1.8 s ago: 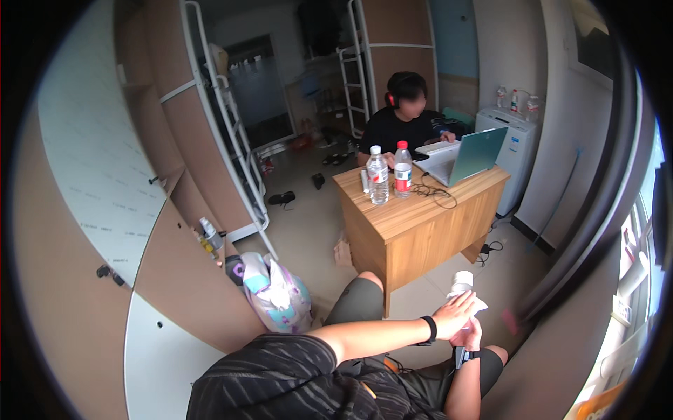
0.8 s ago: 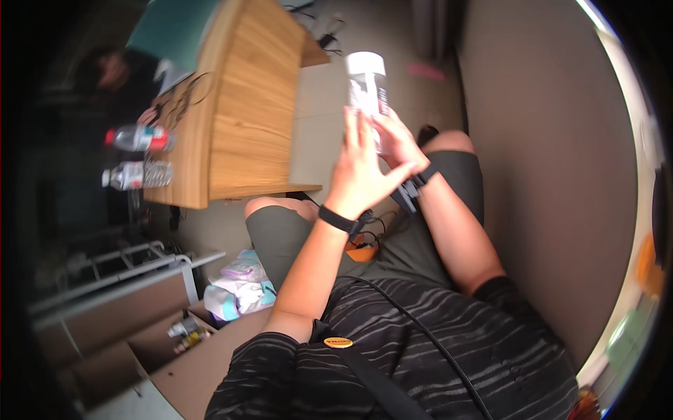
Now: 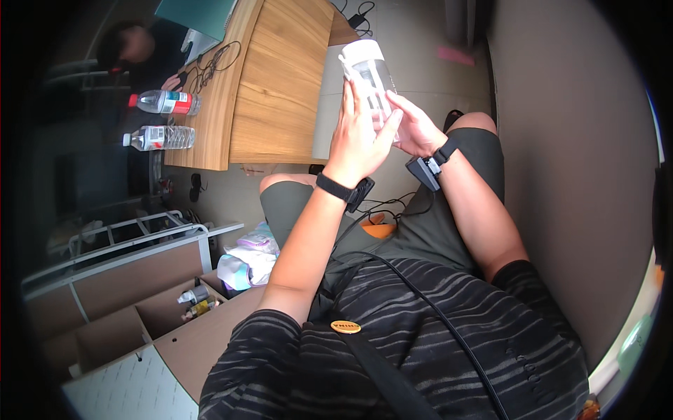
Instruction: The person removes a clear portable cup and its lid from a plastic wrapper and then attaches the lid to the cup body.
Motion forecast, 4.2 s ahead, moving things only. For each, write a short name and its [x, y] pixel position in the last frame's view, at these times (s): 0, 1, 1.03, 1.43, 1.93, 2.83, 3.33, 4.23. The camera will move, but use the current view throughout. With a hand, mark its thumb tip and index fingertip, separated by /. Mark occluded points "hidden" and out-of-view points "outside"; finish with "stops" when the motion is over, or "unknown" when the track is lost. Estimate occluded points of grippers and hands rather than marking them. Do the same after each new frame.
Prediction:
clear cup with white lid: [373, 85] [372, 83] [372, 83] [369, 114] [368, 113] [369, 113] [369, 116] [365, 113]
white tissue: [357, 84] [390, 84] [390, 86] [356, 68] [350, 77] [346, 79] stops
left hand: [401, 120]/[353, 80] [397, 122]/[385, 83] [400, 128]/[392, 89] [350, 94]/[352, 70] [356, 107]/[348, 74] [352, 108]/[341, 79] [355, 105]/[345, 79] [368, 119]/[333, 78]
right hand: [391, 91]/[365, 96] [374, 108]/[371, 89] [373, 109]/[373, 88] [365, 141]/[363, 96] stops

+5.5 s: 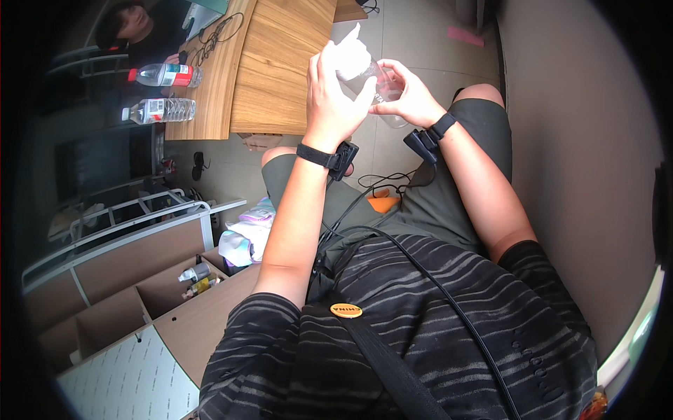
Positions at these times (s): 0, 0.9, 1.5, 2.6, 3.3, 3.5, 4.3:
clear cup with white lid: [372, 85] [376, 77] [382, 66] [372, 85] [373, 91] [368, 92] [334, 96]
white tissue: [349, 52] [352, 38] [389, 49] [347, 81] [358, 82] [354, 86] [328, 96]
left hand: [368, 81]/[336, 46] [392, 85]/[343, 38] [403, 95]/[393, 61] [319, 66]/[315, 61] [356, 73]/[328, 61] [345, 70]/[317, 71] [295, 85]/[330, 69]
right hand: [373, 111]/[376, 68] [375, 102]/[376, 65] [388, 71]/[375, 64] [386, 79]/[369, 79] [380, 88]/[372, 82] [373, 99]/[369, 82] [374, 90]/[357, 73]

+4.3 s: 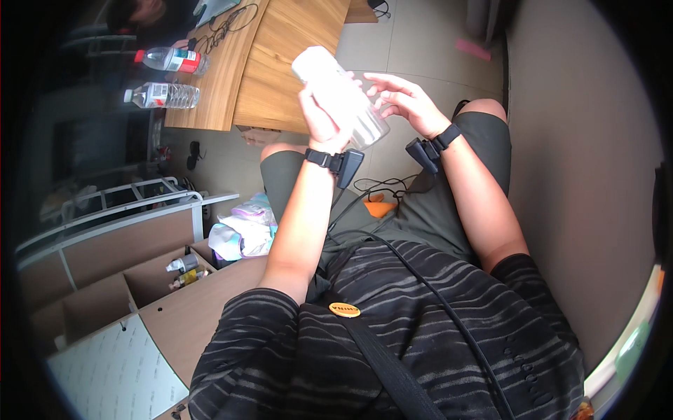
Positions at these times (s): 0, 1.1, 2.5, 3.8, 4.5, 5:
clear cup with white lid: [342, 97] [330, 66] [390, 78] [386, 68] [385, 81] [383, 97]
white tissue: [335, 96] [341, 83] [377, 87] [344, 68] [379, 83] [371, 104]
left hand: [304, 81]/[341, 69] [364, 84]/[355, 70] [389, 100]/[381, 63] [350, 67]/[341, 48] [390, 99]/[374, 69] [374, 119]/[357, 95]
right hand: [383, 95]/[367, 76] [383, 103]/[374, 82] [417, 61]/[403, 69] [419, 58]/[390, 59] [410, 68]/[393, 67] [408, 79]/[397, 80]

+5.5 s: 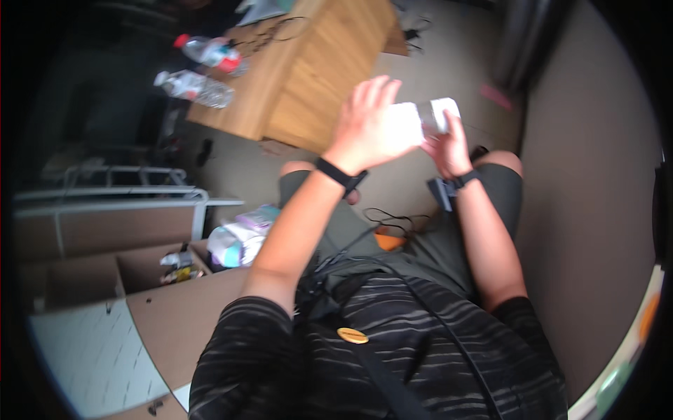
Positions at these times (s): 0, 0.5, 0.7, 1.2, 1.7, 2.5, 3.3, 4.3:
clear cup with white lid: [416, 121] [425, 125] [416, 127] [404, 124] [413, 125] [405, 135] [402, 132] [397, 117]
white tissue: [402, 124] [414, 127] [406, 131] [403, 134] [405, 131] [422, 135] [394, 132] [431, 135]
left hand: [416, 139]/[396, 82] [421, 149]/[417, 115] [415, 153]/[410, 117] [405, 138]/[401, 107] [415, 149]/[403, 126] [415, 148]/[417, 120] [396, 148]/[395, 110] [426, 154]/[430, 113]
right hand: [446, 111]/[430, 111] [449, 114]/[434, 109] [439, 115]/[428, 111] [433, 114]/[423, 110] [440, 112]/[424, 112] [431, 119]/[422, 130] [431, 119]/[420, 133] [441, 119]/[425, 129]

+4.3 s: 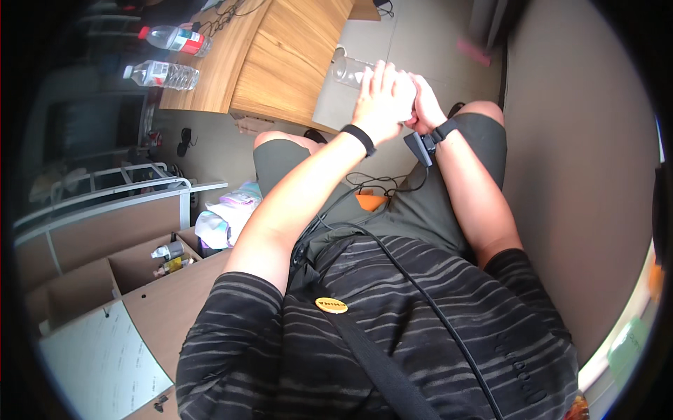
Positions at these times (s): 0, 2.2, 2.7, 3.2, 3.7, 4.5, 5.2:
clear cup with white lid: [365, 77] [372, 115] [364, 124] [377, 116] [388, 110] [382, 106] [374, 111]
white tissue: [402, 92] [360, 125] [346, 118] [354, 103] [368, 97] [358, 102] [346, 103]
left hand: [398, 112]/[398, 70] [367, 122]/[375, 113] [337, 100]/[350, 103] [360, 110]/[360, 102] [357, 102]/[359, 105] [348, 110]/[354, 108] [336, 108]/[341, 107]
right hand: [411, 75]/[395, 87] [374, 119]/[377, 133] [384, 146]/[391, 118] [388, 135]/[402, 114] [393, 129]/[412, 112] [395, 126]/[409, 100] [388, 131]/[400, 105]

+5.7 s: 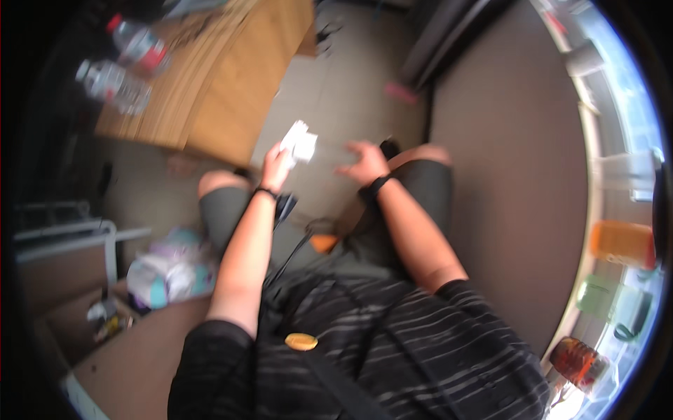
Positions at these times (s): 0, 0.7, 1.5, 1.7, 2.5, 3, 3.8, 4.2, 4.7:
clear cup with white lid: [326, 154] [324, 155] [320, 164] [321, 163] [320, 165] [322, 172] [321, 173] [320, 162] [324, 161]
white tissue: [298, 140] [298, 146] [292, 143] [294, 144] [293, 148] [295, 148] [297, 151] [292, 153] [294, 156]
right hand: [340, 170]/[349, 146] [337, 173]/[347, 148] [335, 180]/[337, 154] [336, 178]/[340, 152] [335, 181]/[335, 157] [338, 186]/[335, 159] [337, 187]/[336, 162] [334, 180]/[336, 155] [336, 178]/[344, 154]

